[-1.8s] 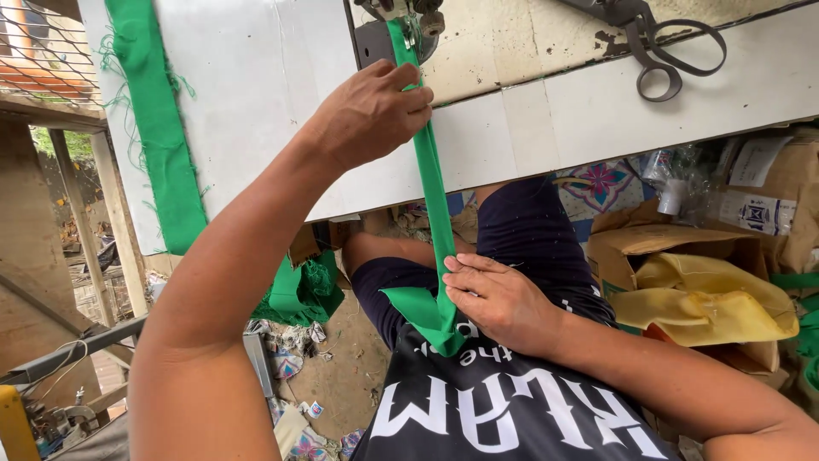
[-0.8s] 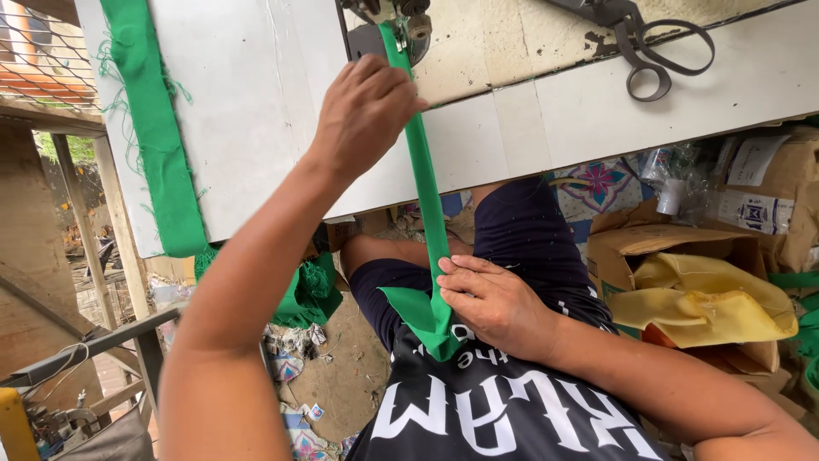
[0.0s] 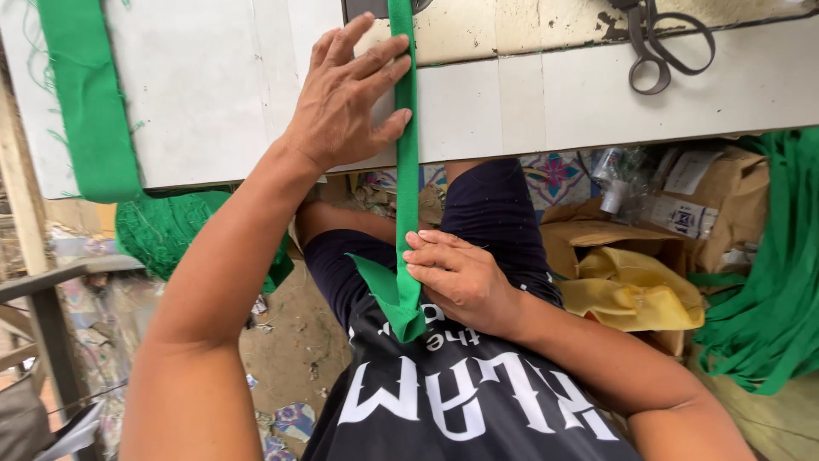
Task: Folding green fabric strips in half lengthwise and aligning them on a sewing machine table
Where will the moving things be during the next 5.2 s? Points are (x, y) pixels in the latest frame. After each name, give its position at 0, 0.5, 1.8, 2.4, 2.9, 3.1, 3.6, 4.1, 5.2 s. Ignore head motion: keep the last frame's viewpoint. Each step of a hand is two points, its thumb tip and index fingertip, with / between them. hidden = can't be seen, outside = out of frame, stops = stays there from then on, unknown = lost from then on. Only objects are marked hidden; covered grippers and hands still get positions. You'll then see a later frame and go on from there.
narrow folded green fabric strip: (407, 179) (405, 163) (408, 128) (405, 106) (402, 95) (400, 84) (394, 103) (374, 77) outside
left hand: (408, 113)/(407, 62) (402, 90)/(409, 51) (410, 74)/(403, 31) (410, 112)/(408, 74) (404, 57)/(402, 20) (408, 83)/(403, 57) (399, 60)/(398, 34) (366, 5)/(357, 8) (297, 116)/(286, 74)
right hand: (412, 275)/(408, 268) (413, 250)/(406, 241) (416, 185)/(406, 182) (413, 169)/(404, 160) (405, 108)/(403, 110) (412, 116)/(406, 116) (401, 68)/(400, 68) (396, 28)/(375, 25) (418, 32)/(396, 19)

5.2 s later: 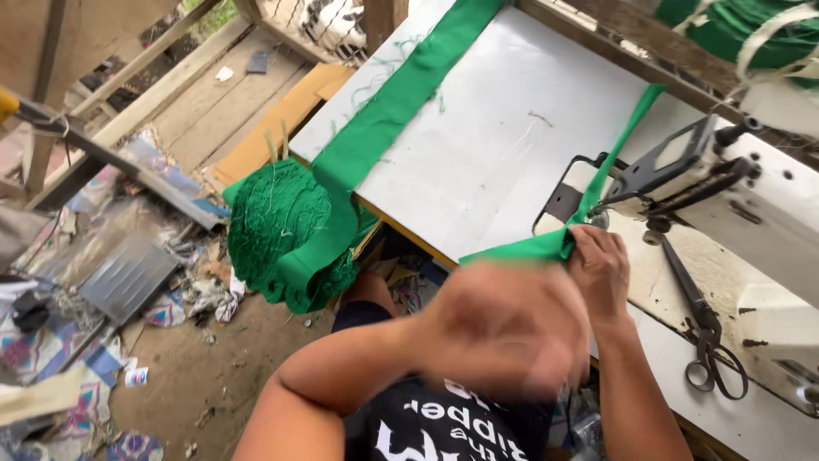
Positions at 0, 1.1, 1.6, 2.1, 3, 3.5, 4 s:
narrow folded green fabric strip: (582, 211) (573, 245) (568, 261) (564, 273) (562, 271) (562, 274) (563, 278)
left hand: (576, 252)/(564, 226) (549, 323)/(541, 309) (527, 343)/(519, 334) (524, 341)/(519, 331) (521, 358)/(538, 353) (524, 354)/(515, 342) (515, 347)/(512, 338)
right hand: (576, 244)/(571, 230) (538, 331)/(536, 328) (540, 361)/(528, 360) (524, 357)/(521, 360) (518, 351)/(510, 355) (523, 351)/(519, 356) (528, 352)/(528, 359)

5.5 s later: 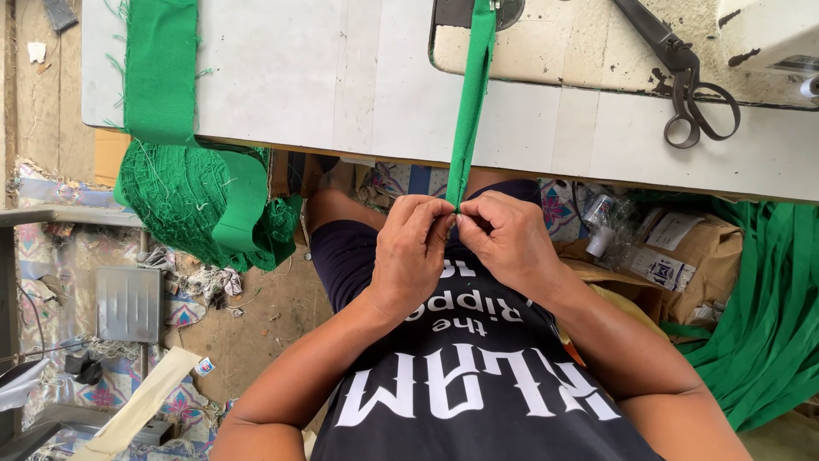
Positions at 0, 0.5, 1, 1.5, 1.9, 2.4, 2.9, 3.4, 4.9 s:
narrow folded green fabric strip: (472, 102) (471, 99) (478, 88) (482, 80) (483, 65) (488, 60) stops
left hand: (450, 213)/(450, 209) (445, 207)/(442, 203) (448, 214)/(461, 208) (460, 163)/(462, 187) (471, 157)/(463, 161) (472, 139)/(463, 148) (470, 132)/(467, 147) (466, 141)/(470, 144) (471, 147)/(470, 146)
right hand: (460, 212)/(457, 215) (469, 232)/(439, 210) (454, 205)/(457, 206) (477, 200)/(466, 197) (465, 208)/(456, 196) (464, 204)/(465, 194) (474, 204)/(473, 199) (484, 194)/(487, 192) (482, 196)/(480, 190)

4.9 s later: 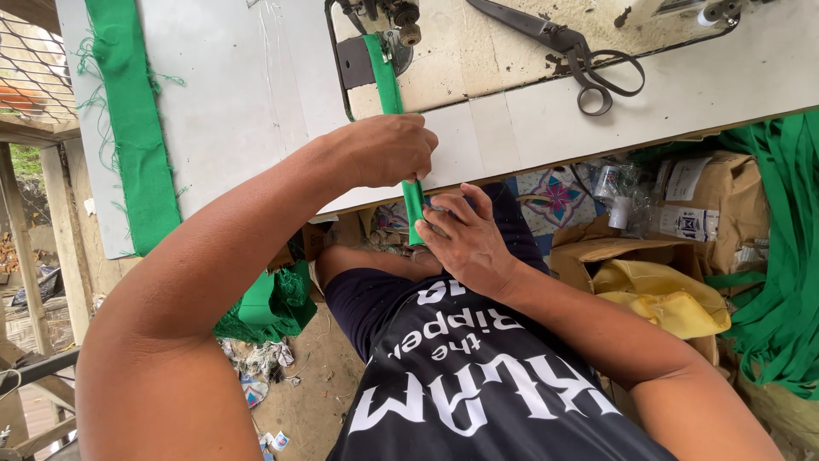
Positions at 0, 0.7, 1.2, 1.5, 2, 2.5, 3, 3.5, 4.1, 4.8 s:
narrow folded green fabric strip: (392, 105) (402, 142) (403, 145) (404, 149) (400, 144) (398, 143) (394, 140) (390, 122) stops
left hand: (413, 179)/(412, 179) (411, 154)/(397, 151) (390, 116)/(387, 128) (400, 111)/(391, 123) (401, 112)/(391, 117) (404, 132)/(393, 100) (401, 158)/(400, 130) (373, 113)/(386, 99) (396, 119)/(407, 97) (408, 156)/(395, 137)
right hand: (416, 222)/(415, 217) (426, 221)/(421, 228) (414, 231)/(418, 223) (417, 233)/(421, 222) (415, 237)/(422, 226) (408, 236)/(410, 222) (409, 234)/(404, 230) (408, 207)/(399, 196) (420, 200)/(410, 193) (415, 208)/(406, 201)

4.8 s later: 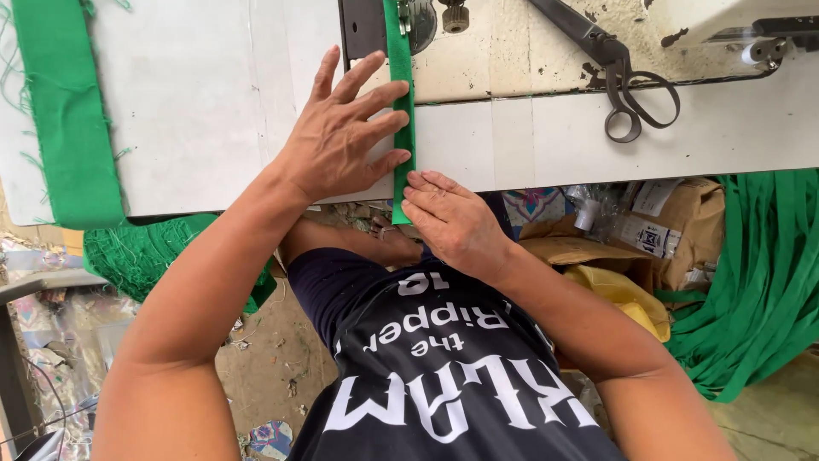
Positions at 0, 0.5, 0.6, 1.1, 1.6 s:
narrow folded green fabric strip: (403, 109) (401, 99) (401, 97) (401, 79) (395, 56)
left hand: (410, 151)/(398, 127) (403, 125)/(393, 96) (405, 122)/(397, 92) (404, 88)/(401, 77) (401, 62)/(394, 69)
right hand: (412, 214)/(402, 204) (404, 179)/(398, 170) (407, 174)/(400, 166) (403, 142)/(397, 133) (400, 104)/(395, 100)

